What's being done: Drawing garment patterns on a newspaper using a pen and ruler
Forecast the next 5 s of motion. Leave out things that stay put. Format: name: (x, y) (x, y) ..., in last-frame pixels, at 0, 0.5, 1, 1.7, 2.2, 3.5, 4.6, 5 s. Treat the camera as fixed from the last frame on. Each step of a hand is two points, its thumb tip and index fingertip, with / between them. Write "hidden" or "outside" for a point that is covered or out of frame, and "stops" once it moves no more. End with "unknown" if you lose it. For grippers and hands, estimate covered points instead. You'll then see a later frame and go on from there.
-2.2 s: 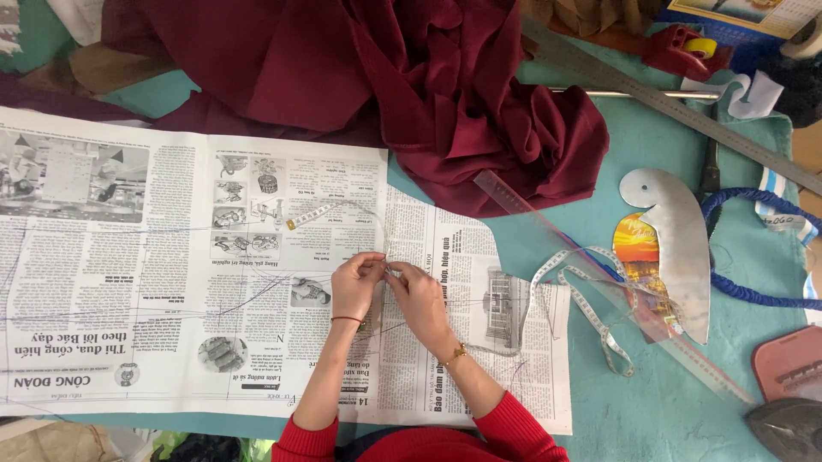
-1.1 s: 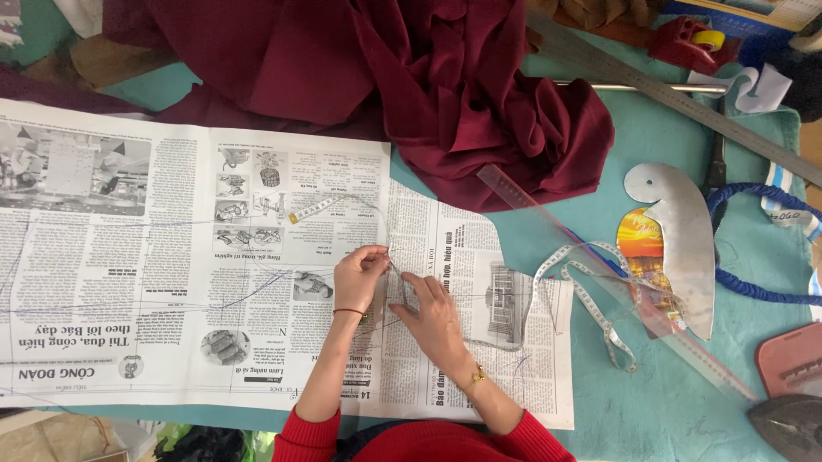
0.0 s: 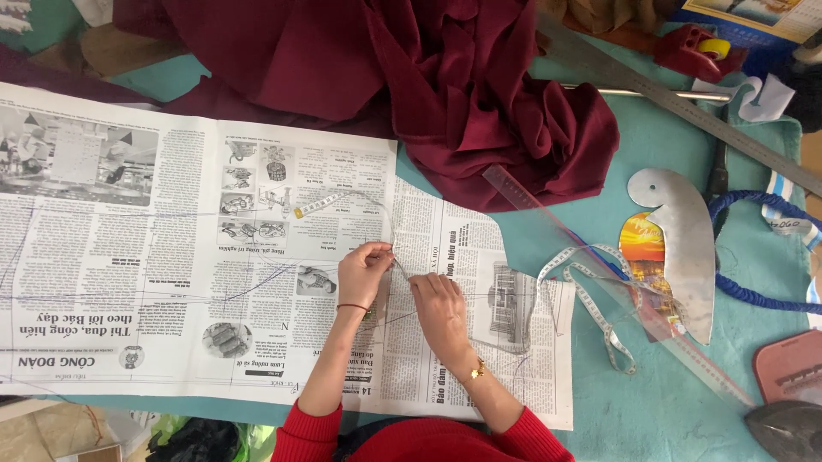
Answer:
white measuring tape: (498, 348) (498, 347) (498, 347) (502, 346) (505, 347) (524, 343) (529, 337) (531, 335)
left hand: (390, 258)/(391, 249) (391, 257)/(390, 244) (403, 271)/(404, 277) (404, 272)/(402, 279) (426, 283)/(427, 288) (424, 284)/(423, 289) (438, 286)/(443, 285) (449, 290)/(451, 292)
right hand: (414, 283)/(411, 284) (414, 284)/(413, 287) (415, 284)/(414, 285) (432, 297)/(433, 300) (433, 293)/(435, 297) (456, 300)/(455, 300) (457, 297)/(458, 300) (462, 297)/(462, 299)

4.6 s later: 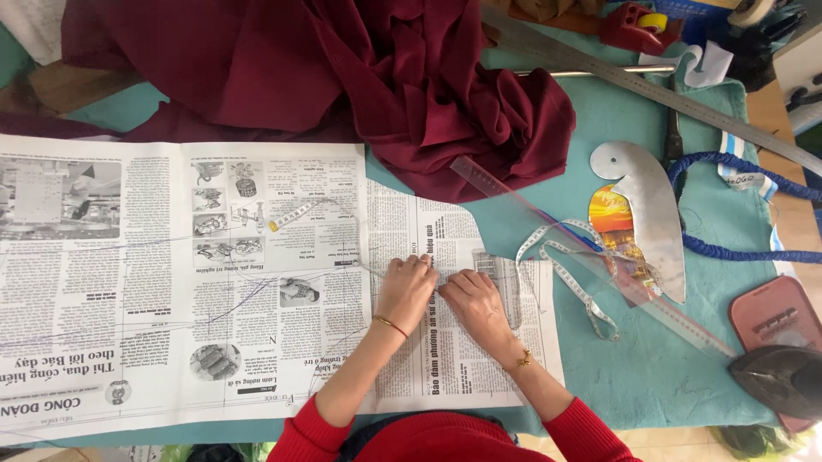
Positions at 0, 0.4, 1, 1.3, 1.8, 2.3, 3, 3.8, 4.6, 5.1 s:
white measuring tape: (516, 321) (518, 318) (476, 286) (473, 288) (471, 287) (478, 251) (480, 243) (460, 228) (626, 162) (633, 216)
blue pen: (578, 236) (578, 236) (578, 236) (578, 236) (578, 236) (578, 236) (571, 209) (521, 240) (700, 191) (422, 292)
left hand: (423, 283)/(428, 282) (434, 285)/(436, 287) (432, 287)/(435, 290) (428, 287)/(433, 292) (425, 289)/(430, 290) (363, 348)/(347, 304) (363, 323)/(360, 299) (359, 314)/(342, 293) (350, 334)/(336, 299) (397, 347)/(382, 313)
right hand: (442, 291)/(444, 294) (448, 291)/(447, 293) (504, 287)/(504, 282) (507, 289)/(502, 283) (505, 289)/(500, 285) (588, 226)/(582, 214) (583, 220)/(587, 220) (522, 249)/(533, 248) (674, 193)/(729, 178) (408, 277)/(398, 270)

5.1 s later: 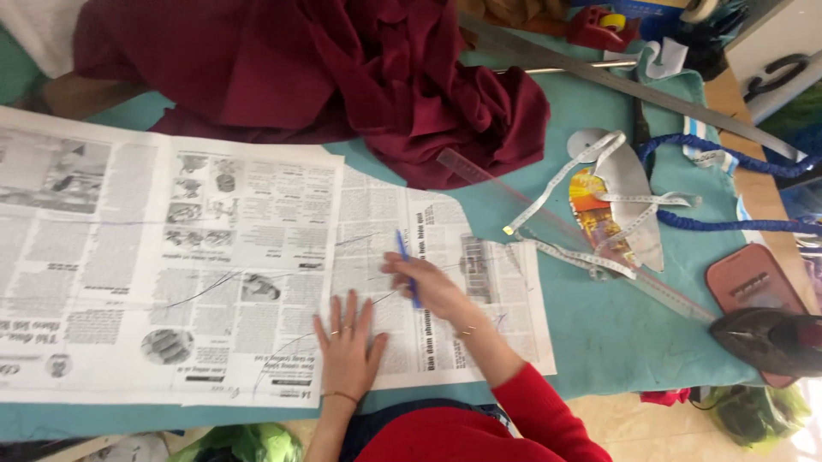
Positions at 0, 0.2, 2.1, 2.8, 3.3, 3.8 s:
blue pen: (407, 268) (351, 266) hidden hidden hidden (460, 444)
large newspaper sheet with photos: (139, 263) (139, 263) (200, 248) (210, 227) (227, 230) (209, 188)
left hand: (385, 335)/(370, 301) (391, 347)/(393, 335) (242, 395)/(255, 383) (252, 395)/(263, 383) (264, 374)/(290, 351) (234, 303)/(247, 291)
right hand: (394, 263)/(384, 258) (330, 267)/(342, 251) unknown

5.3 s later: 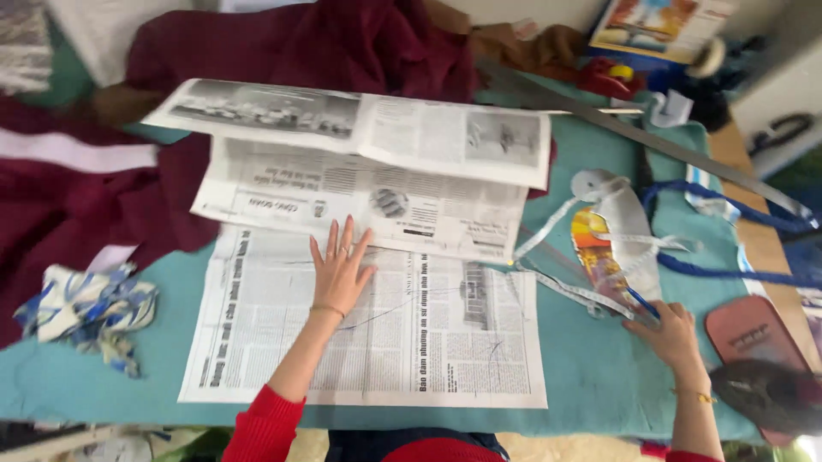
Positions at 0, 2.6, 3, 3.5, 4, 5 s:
blue pen: (645, 304) (601, 381) (335, 396) (224, 434) (316, 375) (422, 249)
clear ruler with red markings: (610, 298) (542, 320) (264, 363) (135, 371) (139, 367) (219, 380)
large newspaper sheet with photos: (360, 167) (369, 192) stops
left hand: (377, 266)/(372, 228) (296, 377)/(277, 347) (181, 359)/(170, 330) (130, 360)/(157, 339) (121, 350)/(142, 348) (204, 404)/(201, 393)
right hand: (624, 323)/(643, 305) (550, 365)/(561, 365) (330, 397)/(327, 387) (212, 411)/(222, 416) (310, 377)/(333, 350) (414, 254)/(407, 240)

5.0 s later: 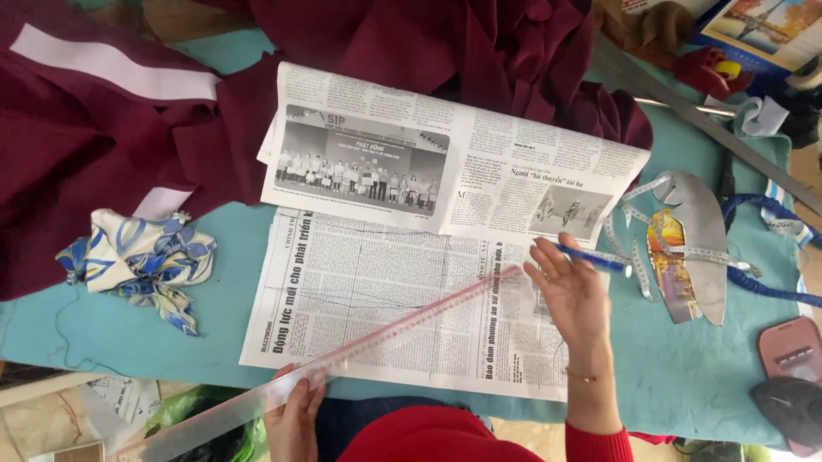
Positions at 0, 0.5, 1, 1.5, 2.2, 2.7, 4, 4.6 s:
blue pen: (584, 255) (541, 264) (532, 268) (529, 268) (491, 289) (465, 294) (456, 362) (407, 446)
clear ruler with red markings: (327, 363) (348, 357) (347, 357) (326, 365) (324, 349) (324, 346) (316, 328) (398, 205)
left hand: (299, 382)/(290, 368) (317, 376)/(303, 363) (320, 379)/(307, 369) (314, 374)/(297, 356) (308, 352)/(303, 356) (305, 348)/(304, 346) (275, 315)/(281, 315) (334, 275)/(343, 282)
right hand: (575, 259)/(561, 242) (531, 265)/(528, 265) (524, 269)/(521, 271) (518, 269)/(516, 272) (481, 288)/(480, 290) (455, 294)/(456, 299) (426, 376)/(443, 371) (396, 438)/(406, 417)

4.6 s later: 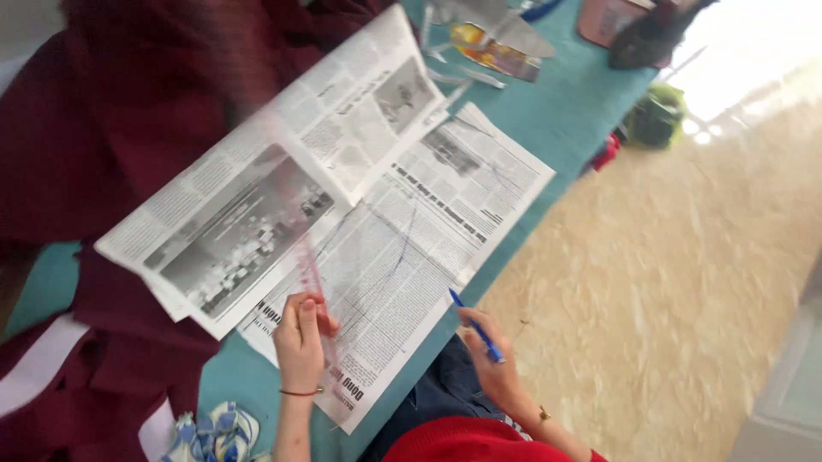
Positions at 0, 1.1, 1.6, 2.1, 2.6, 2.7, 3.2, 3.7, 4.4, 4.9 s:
blue pen: (477, 326) (554, 235) (550, 231) (549, 228) (550, 229) (549, 229) (540, 232) (514, 256) (433, 366) (420, 367)
clear ruler with red markings: (293, 218) (430, 309) (430, 308) (430, 309) (432, 308) (431, 309) (429, 310) (430, 310) (423, 313) (407, 328)
left hand: (314, 304)/(327, 301) (415, 325)/(421, 296) (414, 325)/(420, 297) (416, 326)/(423, 298) (414, 328)/(421, 299) (415, 328)/(421, 299) (415, 328)/(421, 300) (414, 327)/(420, 300) (414, 328)/(418, 301) (408, 334)/(414, 305)
right hand: (467, 331)/(457, 314) (558, 239)/(556, 226) (551, 233)/(553, 221) (551, 232)/(552, 218) (551, 231)/(552, 217) (550, 231)/(551, 217) (537, 236)/(540, 222) (506, 263)/(506, 248) (429, 374)/(426, 361) (414, 379)/(413, 365)

